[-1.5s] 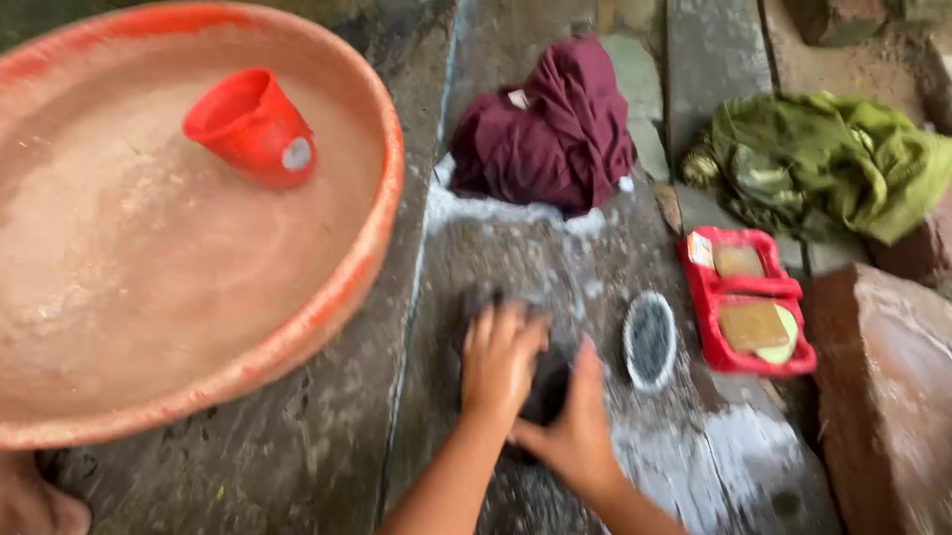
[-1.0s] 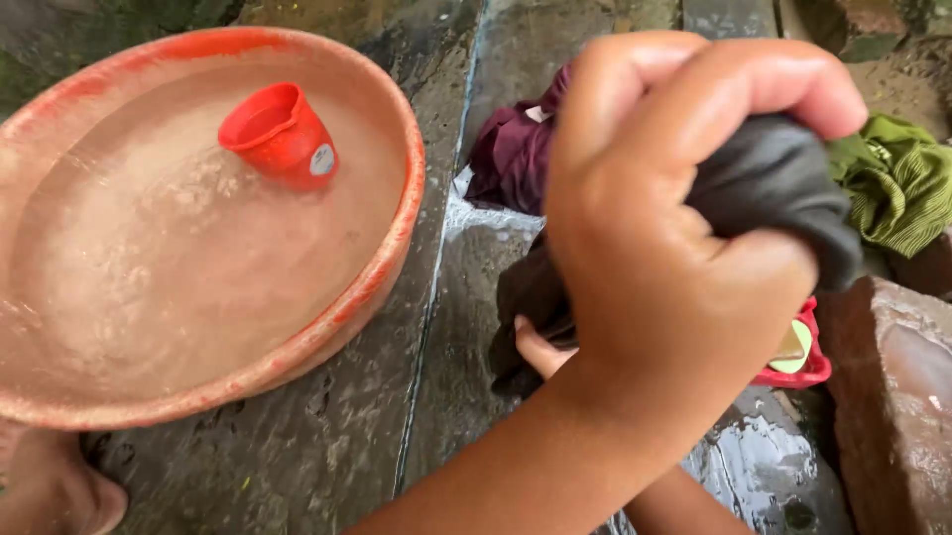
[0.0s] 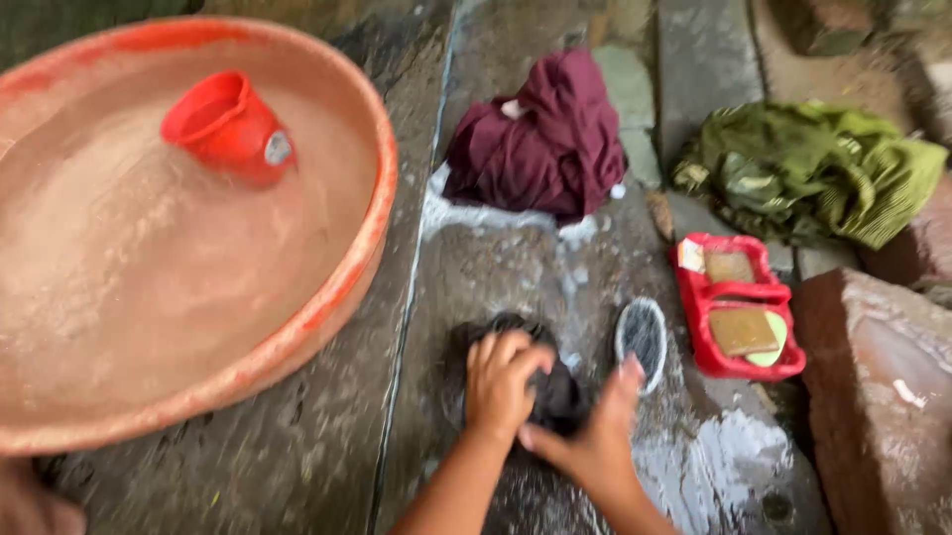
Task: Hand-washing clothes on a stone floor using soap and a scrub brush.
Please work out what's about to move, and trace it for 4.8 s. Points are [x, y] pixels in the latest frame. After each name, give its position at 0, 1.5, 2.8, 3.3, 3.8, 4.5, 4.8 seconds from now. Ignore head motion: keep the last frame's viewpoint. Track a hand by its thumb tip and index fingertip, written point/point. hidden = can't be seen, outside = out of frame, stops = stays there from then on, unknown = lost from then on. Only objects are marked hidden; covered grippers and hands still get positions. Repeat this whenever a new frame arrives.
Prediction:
black garment: [533, 379] [605, 339] [587, 391] [595, 321] [532, 336] [564, 319] [565, 355]
left hand: [546, 353]/[562, 333] [630, 322]/[625, 251] [602, 454]/[631, 428] [654, 409]/[666, 419] [612, 391]/[607, 387] [530, 323]/[509, 273] [513, 331]/[505, 289]
right hand: [524, 427]/[600, 355] [597, 333]/[550, 329] [613, 302]/[561, 336] [526, 307]/[544, 311] [482, 331]/[485, 295] [602, 255]/[579, 283] [605, 303]/[588, 337]

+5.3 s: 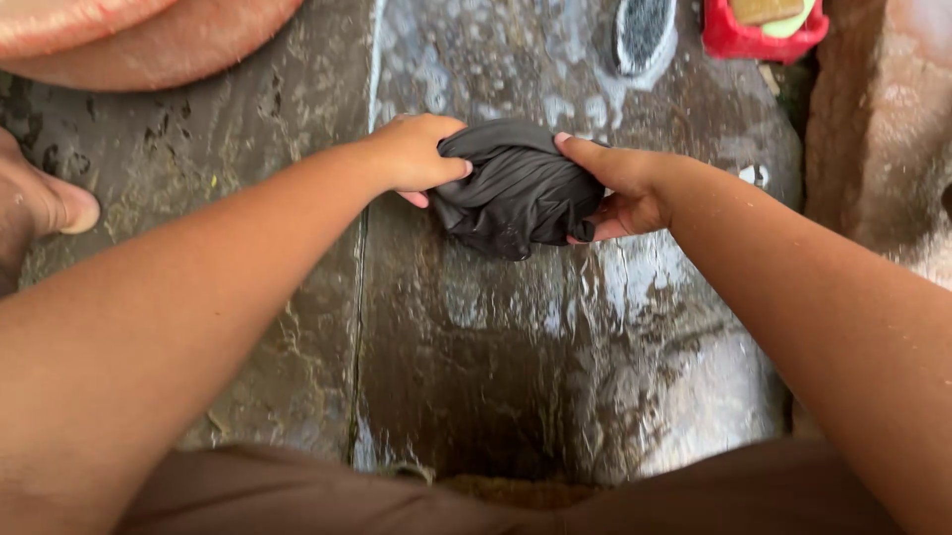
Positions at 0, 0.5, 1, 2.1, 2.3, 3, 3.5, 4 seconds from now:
black garment: [515, 186] [506, 251] [514, 268] [503, 268] stops
left hand: [471, 164]/[476, 137] [451, 249]/[460, 193] [495, 300]/[517, 215] [506, 194]/[513, 129] [513, 119]/[513, 43] outside outside outside
right hand: [559, 136]/[567, 187] [540, 214]/[594, 214] [523, 248]/[542, 196] [553, 150]/[604, 104] [589, 61]/[651, 12] outside outside outside

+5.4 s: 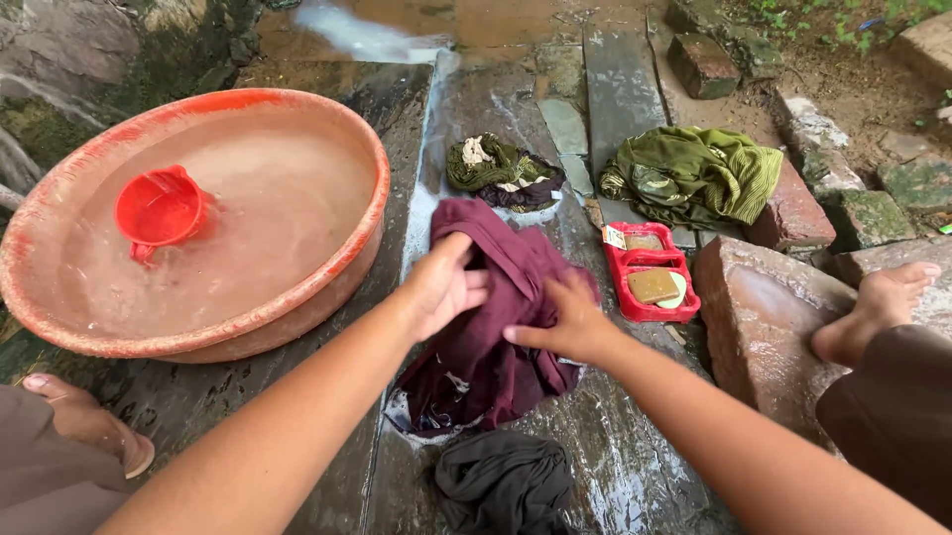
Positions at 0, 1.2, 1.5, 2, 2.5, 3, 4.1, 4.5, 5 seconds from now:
maroon garment: [491, 320] [500, 326] [490, 303] [494, 294] [513, 281] [502, 279] [483, 269] [512, 269] [522, 247]
left hand: [467, 231]/[493, 231] [517, 296]/[514, 278] [532, 263]/[506, 242] [499, 247]/[471, 223] [458, 302]/[435, 276] [490, 264]/[459, 230] [483, 243]/[479, 227] [464, 259]/[452, 226] [431, 242]/[412, 205]
right hand: [524, 329]/[548, 278] [512, 280]/[491, 258] [533, 276]/[524, 240] [539, 304]/[549, 274] [536, 288]/[534, 271] [498, 255]/[520, 226] [590, 227]/[546, 216] [604, 274]/[620, 244] [617, 268]/[621, 247]

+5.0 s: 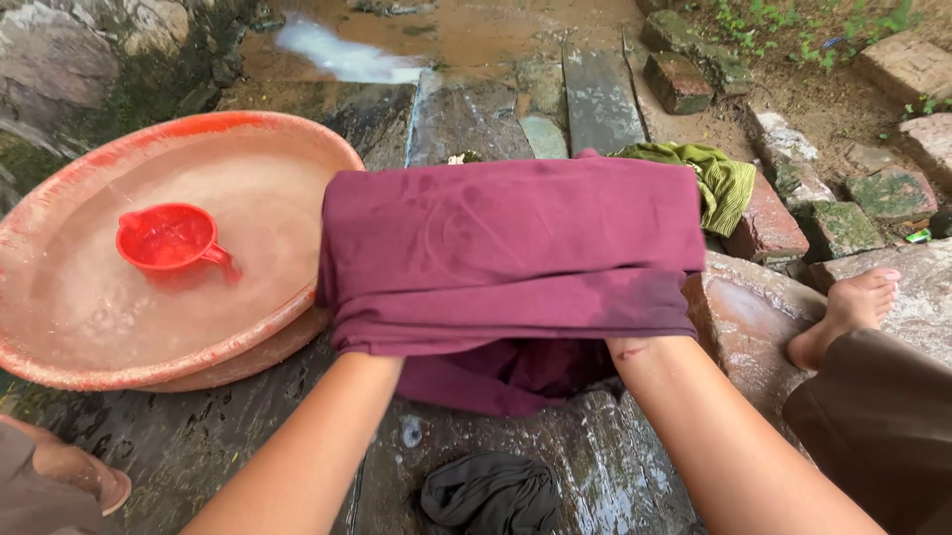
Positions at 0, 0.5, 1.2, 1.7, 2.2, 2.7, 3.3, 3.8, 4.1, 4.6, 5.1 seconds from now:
maroon garment: [509, 270] [504, 288] [487, 337] [500, 336] [503, 333] [475, 330] [488, 338] [485, 346] [502, 348] [513, 368] [487, 358]
left hand: [416, 270]/[397, 235] [440, 239]/[418, 205] [402, 316]/[387, 299] [463, 312]/[448, 295] [449, 329]/[438, 316] [495, 292]/[480, 282] [480, 276]/[470, 267] [507, 297]/[496, 275] [527, 315]/[519, 291] [485, 271]/[493, 264] [407, 243]/[443, 242]
right hand: [602, 290]/[606, 269] [572, 270]/[572, 255] [509, 274]/[515, 292] [488, 306]/[497, 288] [482, 317]/[494, 294] [461, 328]/[472, 297] [514, 328]/[510, 291] [494, 318]/[512, 320] [508, 322]/[523, 325] [524, 321]/[523, 314] [544, 329]/[524, 336]

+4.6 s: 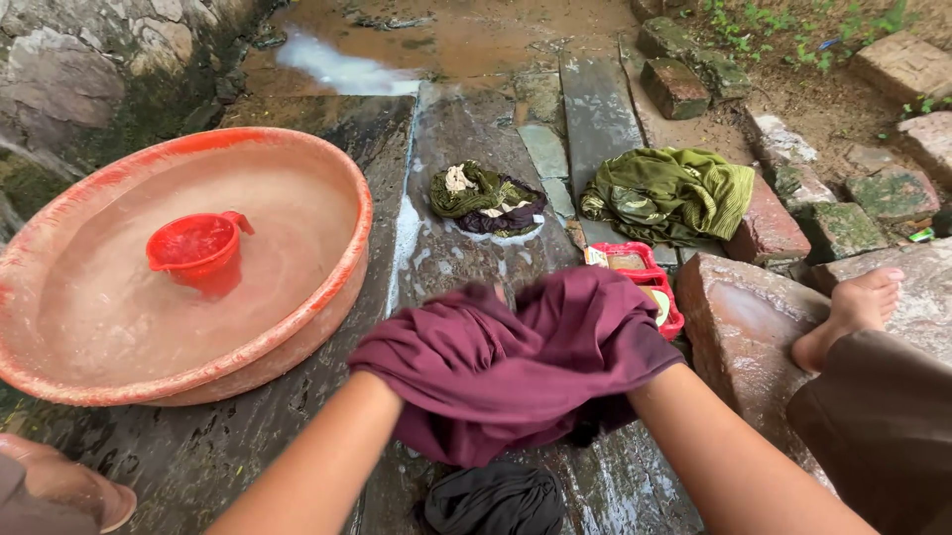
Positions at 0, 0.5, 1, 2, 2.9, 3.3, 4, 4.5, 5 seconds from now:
maroon garment: [513, 364] [488, 355] [488, 315] [486, 353] [482, 314] [489, 308] [501, 319] [505, 350] [501, 324]
left hand: [484, 268]/[491, 261] [406, 242]/[442, 240] [318, 220]/[329, 219] [476, 219]/[463, 205] [390, 183]/[404, 164] [384, 215]/[359, 177] [467, 220]/[455, 200] [490, 273]/[486, 243] [414, 221]/[415, 203]
right hand: [524, 317]/[523, 310] [544, 324]/[524, 332] [640, 256]/[639, 259] [477, 298]/[465, 277] [541, 215]/[523, 209] [553, 220]/[540, 222] [546, 257]/[545, 246] [503, 278]/[502, 249] [572, 249]/[564, 223]

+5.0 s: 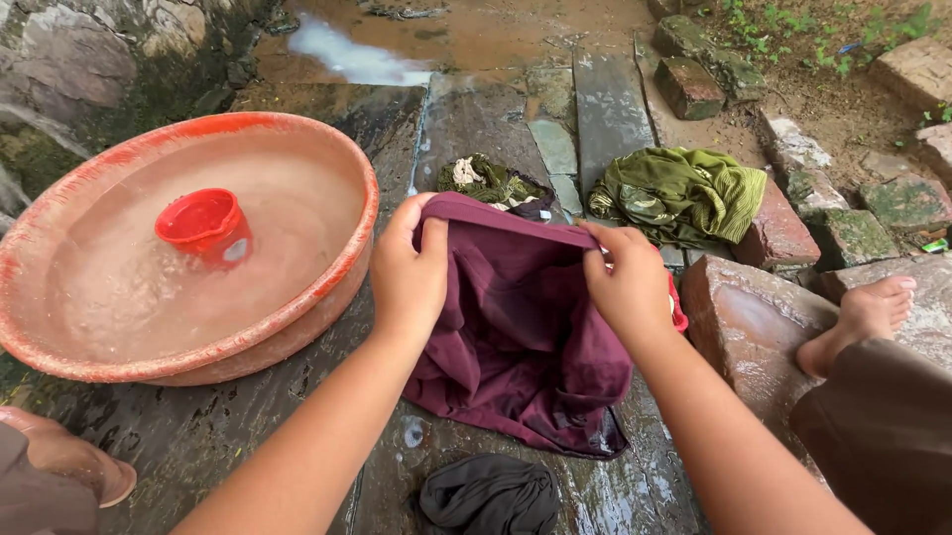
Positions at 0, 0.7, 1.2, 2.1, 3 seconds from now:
maroon garment: [518, 324] [523, 358] [517, 362] [508, 331] [520, 323]
left hand: [436, 215]/[438, 197] [539, 291]/[518, 267] [501, 257]/[491, 250] [515, 252]/[435, 147] [517, 254]/[440, 133]
right hand: [593, 252]/[587, 225] [520, 250]/[501, 210] [500, 251]/[488, 212] [545, 247]/[540, 246] [606, 253]/[590, 303]

